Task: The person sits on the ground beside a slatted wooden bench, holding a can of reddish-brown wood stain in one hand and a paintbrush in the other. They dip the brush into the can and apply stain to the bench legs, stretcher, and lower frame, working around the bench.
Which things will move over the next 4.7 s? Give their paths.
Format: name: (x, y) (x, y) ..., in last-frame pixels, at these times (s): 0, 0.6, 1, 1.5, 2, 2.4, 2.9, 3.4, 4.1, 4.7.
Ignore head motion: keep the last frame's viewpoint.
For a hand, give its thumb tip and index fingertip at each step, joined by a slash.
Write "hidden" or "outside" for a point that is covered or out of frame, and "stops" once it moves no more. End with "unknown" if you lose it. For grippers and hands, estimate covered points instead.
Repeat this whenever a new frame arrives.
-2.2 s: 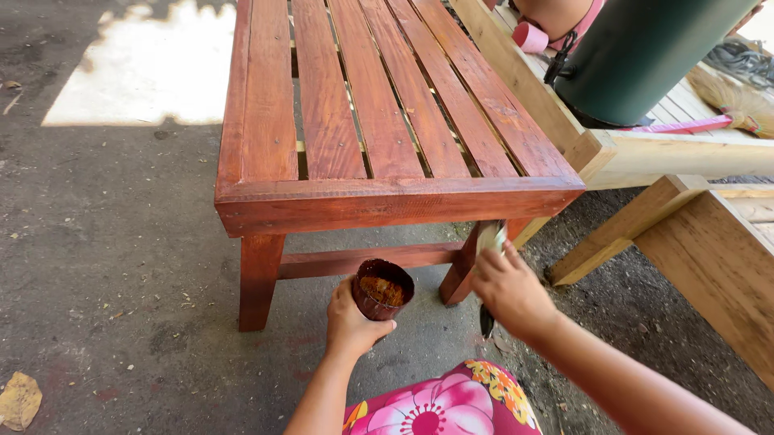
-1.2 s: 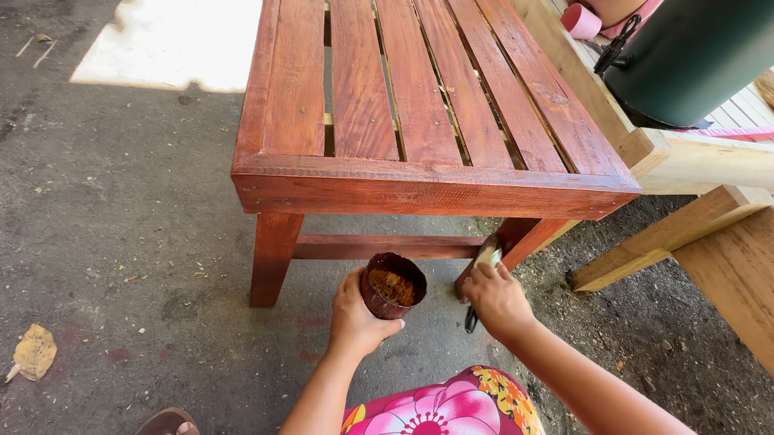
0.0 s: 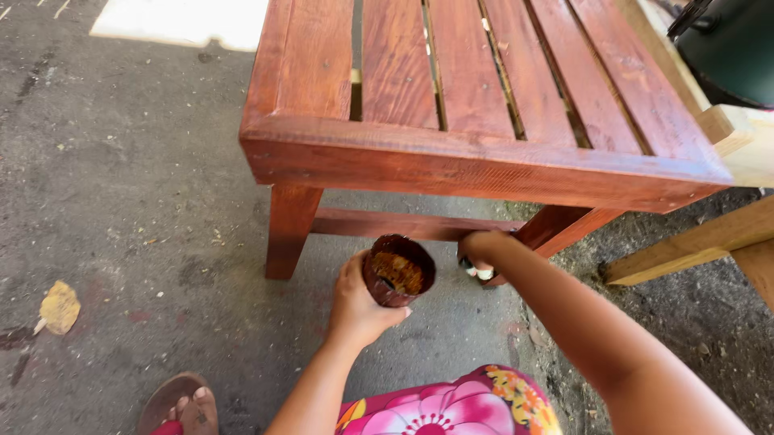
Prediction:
dark red can of wood stain: (398, 271) (395, 275) (413, 266) (403, 266) (399, 272) (424, 299) (279, 298) (321, 317) (373, 355) (391, 314)
paintbrush with pale wrap and black handle: (475, 266) (476, 280) (527, 251) (502, 288) (519, 301) (510, 255) (465, 244) (538, 303) (422, 354) (539, 358)
left hand: (404, 308)/(373, 251) (401, 314)/(366, 255) (419, 306)/(387, 247) (410, 306)/(379, 248) (406, 310)/(374, 252) (436, 341)/(404, 270) (308, 378)/(259, 244) (332, 375)/(287, 251) (386, 421)/(353, 278) (385, 388)/(356, 260)
right hand: (469, 268)/(463, 268) (479, 289)/(469, 289) (533, 250)/(530, 250) (495, 300)/(491, 299) (511, 318)/(503, 310) (502, 269)/(515, 242) (469, 242)/(466, 236) (527, 333)/(530, 266) (403, 428)/(385, 366) (516, 406)/(501, 326)

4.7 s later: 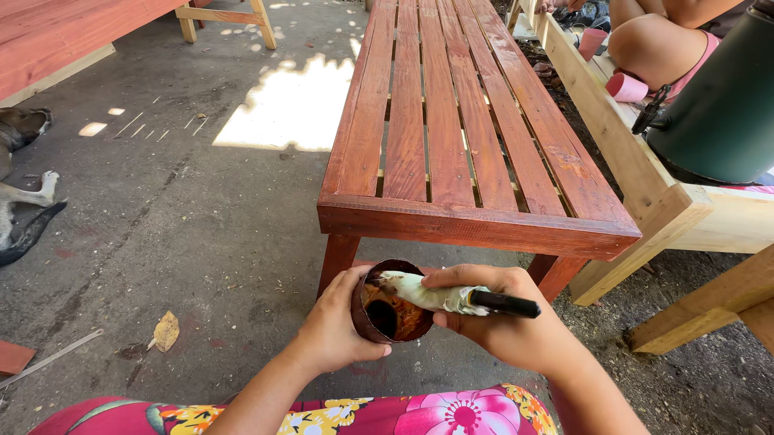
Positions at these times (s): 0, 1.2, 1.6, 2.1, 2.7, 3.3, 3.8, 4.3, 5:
dark red can of wood stain: (392, 303) (289, 267) (294, 267) (299, 265) (303, 267) (301, 273) (256, 294) (247, 299) (286, 288)
paintbrush with pale wrap and black handle: (447, 297) (419, 251) (404, 261) (399, 259) (407, 275) (392, 291) (367, 300) (363, 300) (396, 261)
left hand: (387, 349)/(373, 270) (312, 302)/(267, 250) (318, 304)/(275, 250) (321, 300)/(278, 248) (325, 303)/(284, 253) (319, 313)/(277, 258) (282, 327)/(232, 278) (271, 330)/(229, 280) (311, 326)/(271, 272)
right hand: (436, 319)/(430, 283) (436, 243)/(428, 241) (421, 259)/(414, 259) (412, 252)/(406, 255) (423, 275)/(415, 273) (393, 285)/(396, 285) (363, 288)/(370, 293) (358, 289)/(362, 293) (399, 256)/(399, 256)

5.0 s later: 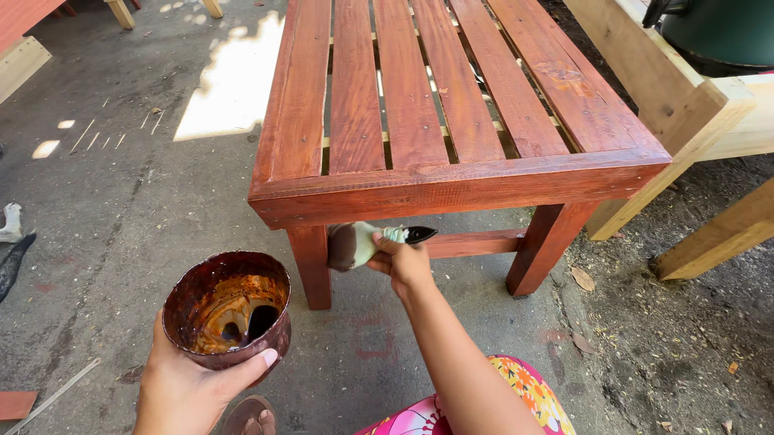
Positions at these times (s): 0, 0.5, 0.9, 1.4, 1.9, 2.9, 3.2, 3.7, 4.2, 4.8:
dark red can of wood stain: (229, 312) (220, 315) (223, 310) (234, 308) (241, 305) (244, 301) (238, 304) (237, 302) stops
paintbrush with pale wrap and black handle: (376, 240) (366, 275) (371, 261) (376, 263) (370, 264) (378, 253) (376, 235) (384, 230) (375, 283) (359, 285)
left hand: (267, 351)/(208, 295) (260, 349)/(192, 294) (264, 346)/(201, 288) (276, 347)/(212, 287) (280, 343)/(221, 285) (286, 339)/(223, 282) (279, 341)/(216, 289) (279, 338)/(218, 282) (276, 340)/(214, 285) (273, 341)/(218, 279)
right hand: (378, 234)/(379, 233) (357, 273)/(362, 266) (365, 262)/(368, 253) (374, 260)/(383, 254) (365, 257)/(375, 253) (397, 244)/(389, 244) (381, 230)/(385, 226) (392, 221)/(388, 217) (374, 275)/(378, 274) (347, 280)/(350, 279)

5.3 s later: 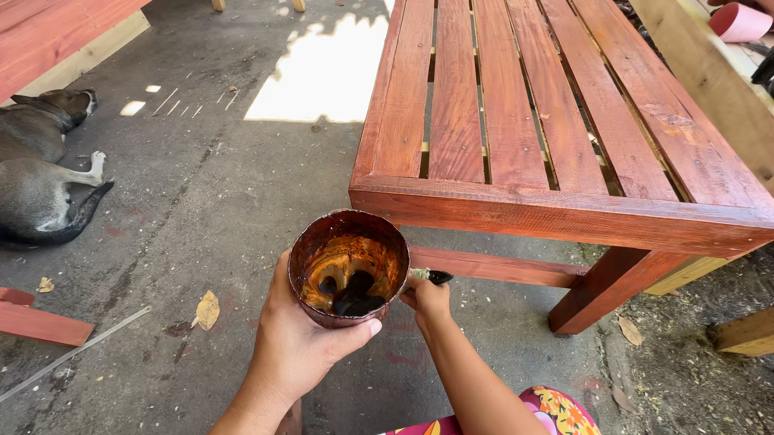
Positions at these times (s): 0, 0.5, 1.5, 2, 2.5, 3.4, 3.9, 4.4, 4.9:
dark red can of wood stain: (348, 268) (333, 264) (336, 257) (323, 250) (329, 240) (463, 280) (473, 296) (438, 273) (339, 219)
paintbrush with pale wrap and black handle: (422, 277) (439, 276) (403, 288) (395, 296) (434, 273) (483, 260) (511, 288) (628, 295) (507, 277)
left hand: (373, 320)/(321, 251) (366, 315)/(311, 243) (368, 308)/(307, 239) (358, 301)/(295, 234) (359, 288)/(297, 226) (467, 334)/(435, 230) (471, 354)/(446, 250) (443, 325)/(406, 245) (379, 268)/(316, 203)
right hand: (409, 276)/(409, 273) (445, 277)/(442, 274) (397, 297)/(382, 273) (395, 307)/(382, 286) (443, 297)/(428, 257) (490, 302)/(458, 259) (517, 328)/(487, 277) (658, 315)/(634, 282) (506, 291)/(507, 268)

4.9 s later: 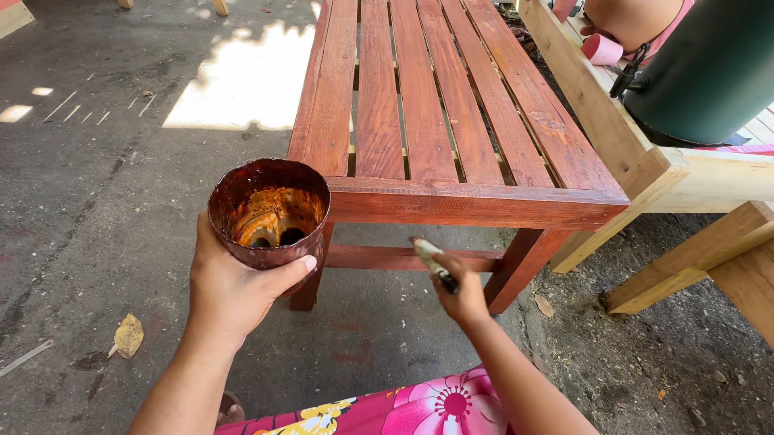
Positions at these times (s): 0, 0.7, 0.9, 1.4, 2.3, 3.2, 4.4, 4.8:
dark red can of wood stain: (269, 215) (275, 223) (283, 219) (291, 221) (294, 218) (292, 221) (286, 223) (283, 223)
paintbrush with pale wrap and black handle: (434, 265) (385, 275) (363, 268) (363, 261) (460, 259) (352, 249) (372, 245) (478, 252)
left hand: (310, 258)/(245, 201) (310, 264)/(248, 208) (318, 263)/(253, 205) (324, 268)/(262, 211) (328, 264)/(267, 202) (328, 266)/(266, 208) (322, 268)/(258, 205) (318, 271)/(255, 213)
right hand: (434, 277)/(434, 256) (394, 295)/(376, 275) (375, 287)/(353, 273) (373, 279)/(352, 267) (462, 271)/(456, 251) (351, 255)/(357, 239) (373, 240)/(372, 241) (483, 246)/(483, 245)

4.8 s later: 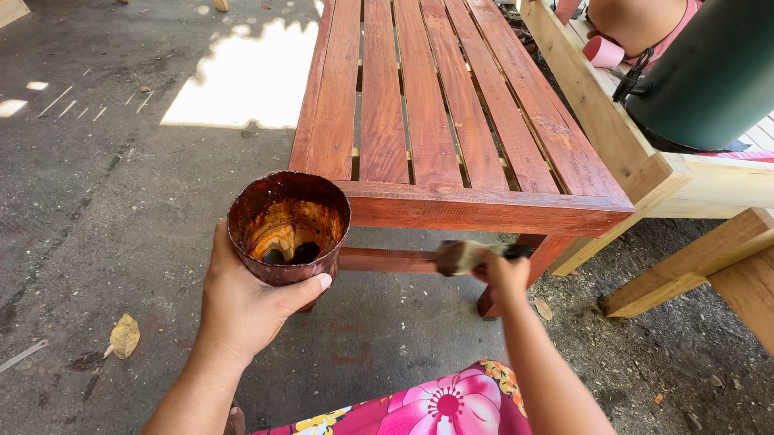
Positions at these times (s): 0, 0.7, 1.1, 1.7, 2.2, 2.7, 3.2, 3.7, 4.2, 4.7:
dark red can of wood stain: (288, 228) (378, 311) (391, 326) (393, 327) (388, 315) (384, 290) (339, 266) (313, 237) (309, 236) (278, 238)
paintbrush with pale wrap and black handle: (480, 256) (465, 312) (397, 323) (402, 329) (387, 327) (391, 285) (481, 262) (429, 292) (468, 286) (365, 288)
left hand: (323, 277)/(259, 217) (370, 357)/(361, 265) (387, 357)/(384, 268) (398, 364)/(386, 272) (383, 353)/(379, 268) (380, 335)/(364, 249) (348, 316)/(302, 242) (337, 285)/(281, 220) (330, 282)/(278, 218) (299, 284)/(244, 225)
right hand: (485, 250)/(485, 249) (466, 346)/(438, 304) (420, 350)/(391, 326) (408, 367)/(383, 337) (436, 346)/(427, 326) (437, 295)/(426, 276) (522, 296)/(511, 253) (433, 313)/(446, 300) (444, 296)/(446, 299) (365, 312)/(370, 302)

